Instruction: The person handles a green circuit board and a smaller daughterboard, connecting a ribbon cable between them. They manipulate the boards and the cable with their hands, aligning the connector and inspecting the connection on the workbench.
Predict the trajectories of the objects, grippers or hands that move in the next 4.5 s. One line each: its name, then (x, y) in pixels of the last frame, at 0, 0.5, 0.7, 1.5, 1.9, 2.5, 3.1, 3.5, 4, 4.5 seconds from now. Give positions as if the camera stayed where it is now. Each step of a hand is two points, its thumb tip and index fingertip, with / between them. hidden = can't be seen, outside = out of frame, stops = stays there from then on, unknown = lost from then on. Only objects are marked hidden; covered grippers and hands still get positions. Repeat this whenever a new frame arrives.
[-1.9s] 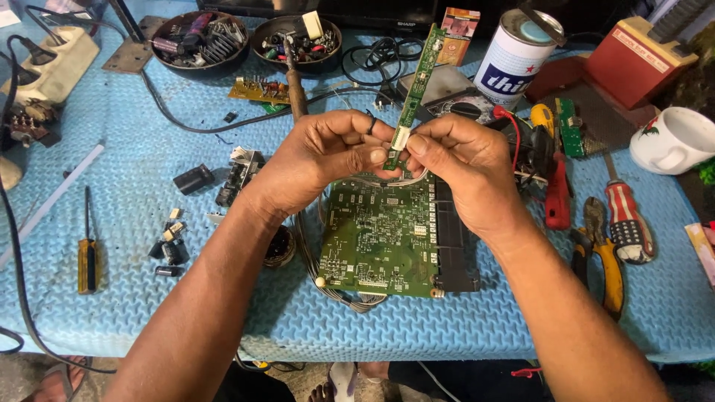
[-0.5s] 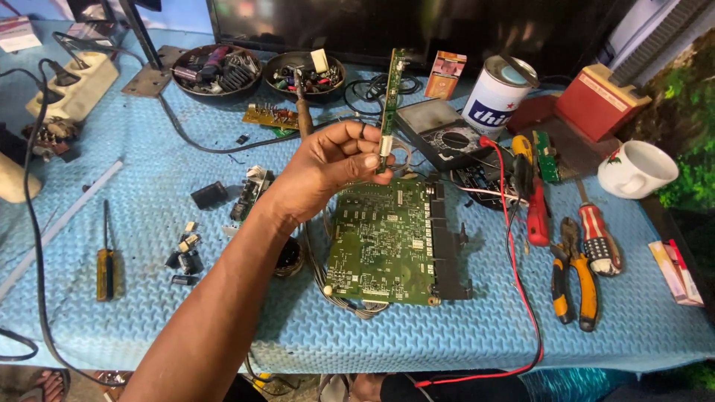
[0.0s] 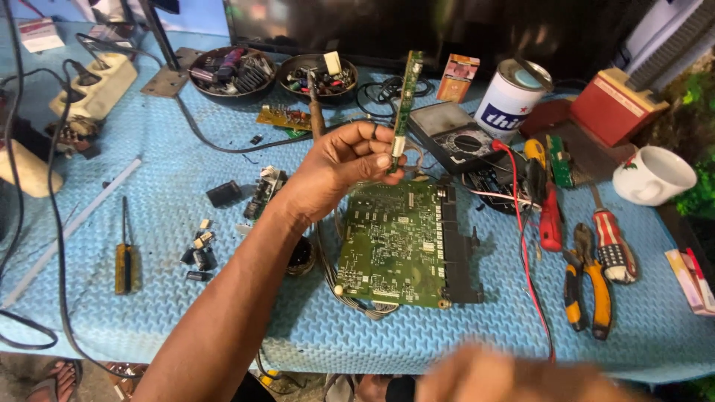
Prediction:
narrow green daughterboard with attached cable: (404, 109) (391, 100) (395, 109) (395, 116) (397, 120) (399, 124) (394, 117) (398, 119) (401, 123) (409, 122)
left hand: (389, 159)/(394, 139) (377, 155)/(381, 144) (383, 164)/(388, 153) (392, 175)/(389, 164) stops
right hand: (500, 350)/(497, 343) (405, 172)/(416, 162) (402, 181)/(426, 168) (400, 188)/(425, 175) (400, 188)/(420, 179) (402, 189)/(420, 183) (402, 186)/(421, 177) (400, 187)/(420, 179) (403, 188)/(419, 183) (405, 189)/(414, 187)

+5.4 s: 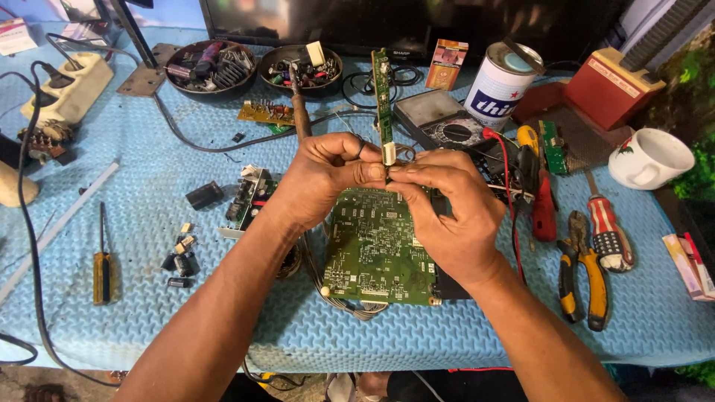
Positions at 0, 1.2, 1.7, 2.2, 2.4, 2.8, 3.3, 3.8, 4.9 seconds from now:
narrow green daughterboard with attached cable: (384, 113) (391, 115) (392, 116) (388, 111) (380, 110) (382, 109) (386, 112) (379, 109) (405, 117)
left hand: (382, 170)/(376, 163) (384, 175)/(379, 166) (384, 174)/(379, 167) (383, 171)/(378, 163) (379, 169)/(373, 161) (382, 169)/(376, 160) (385, 172)/(378, 163) (380, 166)/(374, 159) (397, 180)/(386, 169)
right hand: (390, 181)/(406, 175) (389, 182)/(407, 177) (394, 178)/(404, 180) (393, 182)/(406, 181) (388, 179)/(412, 170) (390, 176)/(410, 169) (392, 176)/(409, 175) (398, 172)/(410, 169) (413, 181)/(425, 163)

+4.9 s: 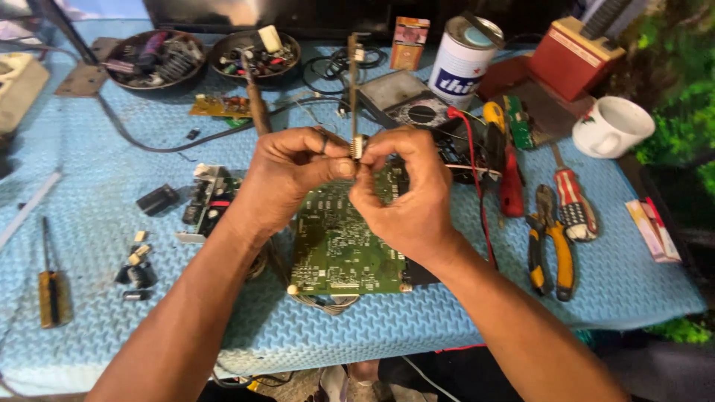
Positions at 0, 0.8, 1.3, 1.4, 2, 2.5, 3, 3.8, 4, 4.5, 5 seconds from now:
narrow green daughterboard with attached cable: (354, 103) (336, 96) (346, 99) (341, 95) (382, 120) (388, 123) (381, 122) (366, 130) stops
left hand: (355, 170)/(342, 159) (344, 160)/(339, 135) (346, 163)/(345, 140) (343, 159)/(343, 138) (346, 159)/(362, 144) (328, 135)/(320, 135) (331, 132)/(322, 127) (319, 122)/(305, 135) (320, 123)/(309, 135) (312, 121)/(299, 138) (295, 126)/(286, 126)
right hand: (368, 170)/(375, 150) (353, 164)/(349, 165) (354, 166)/(349, 177) (355, 164)/(351, 173) (392, 129)/(439, 64) (405, 117)/(439, 99) (394, 123)/(425, 111) (381, 134)/(401, 127) (380, 135)/(398, 128) (376, 138)/(397, 130) (386, 131)/(402, 122)

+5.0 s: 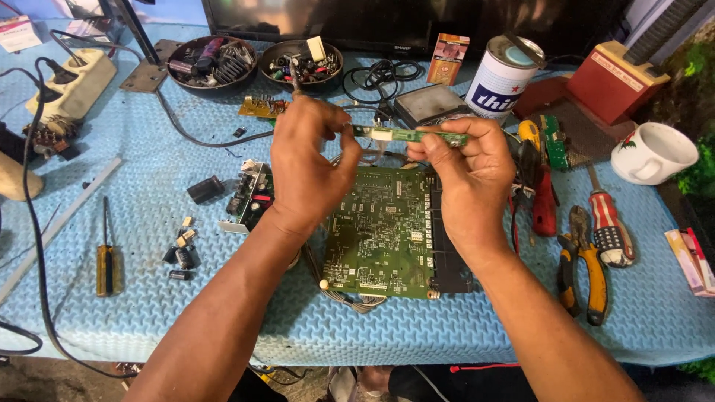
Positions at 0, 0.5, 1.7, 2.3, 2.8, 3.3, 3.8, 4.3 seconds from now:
narrow green daughterboard with attached cable: (408, 135) (425, 146) (375, 121) (379, 128) (381, 134) (384, 131) (382, 125) (366, 112)
left hand: (345, 128)/(338, 127) (388, 168)/(398, 167) (389, 167)/(386, 137) (397, 172)/(391, 146) (393, 176)/(391, 151) (391, 174)/(390, 152) (389, 168)/(388, 147) (375, 150)/(378, 130)
right hand: (430, 139)/(446, 132) (431, 142)/(448, 91) (401, 180)/(404, 147) (403, 184)/(406, 150) (406, 190)/(412, 164) (404, 190)/(414, 176) (404, 192)/(413, 176) (411, 171)/(426, 157)

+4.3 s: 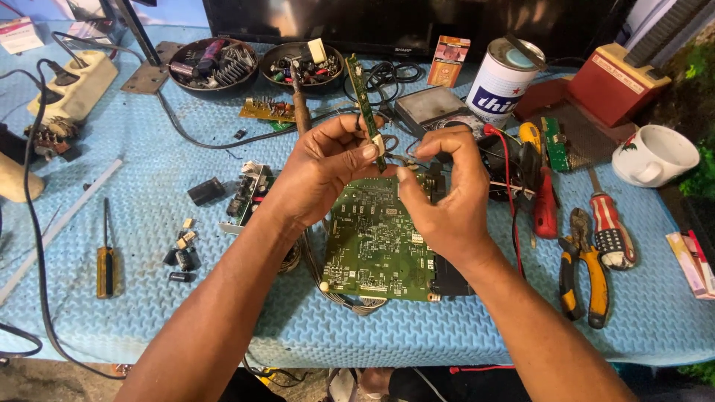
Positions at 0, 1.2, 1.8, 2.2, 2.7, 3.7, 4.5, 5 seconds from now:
narrow green daughterboard with attached cable: (365, 112) (364, 105) (368, 108) (417, 142) (408, 130) (401, 129) stops
left hand: (374, 149)/(377, 129) (371, 144)/(373, 122) (373, 147)/(376, 124) (390, 168)/(385, 133) (373, 143)/(365, 116) (348, 116)/(349, 103) (343, 114)/(347, 108) (338, 115)/(344, 108)
right hand: (410, 170)/(425, 156) (412, 144)/(409, 141) (411, 146)/(410, 144) (434, 146)/(472, 102) (438, 135)/(447, 122) (464, 134)/(449, 110) (463, 138)/(453, 130) (463, 142)/(456, 132)

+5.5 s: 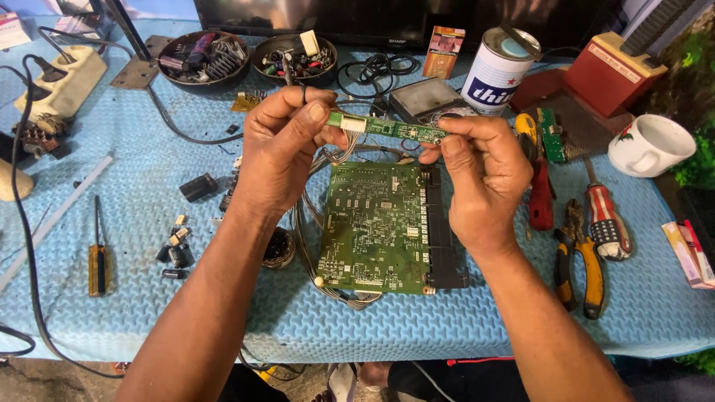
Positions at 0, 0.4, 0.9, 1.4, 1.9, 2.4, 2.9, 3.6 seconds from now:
narrow green daughterboard with attached cable: (387, 127) (384, 128) (369, 139) (358, 165) (373, 210) (364, 227) (376, 193) (254, 48)
left hand: (321, 109)/(330, 102) (317, 107)/(327, 103) (325, 96)/(329, 104) (345, 113)/(342, 119) (374, 152)/(373, 147) (379, 169)/(380, 162) (370, 149)/(369, 136) (209, 55)/(197, 50)
right hand: (451, 138)/(445, 128) (448, 142)/(443, 132) (406, 170)/(403, 154) (375, 203)/(373, 182) (369, 209)/(365, 199) (369, 220)/(366, 218) (391, 192)/(387, 175) (353, 182)/(346, 163)

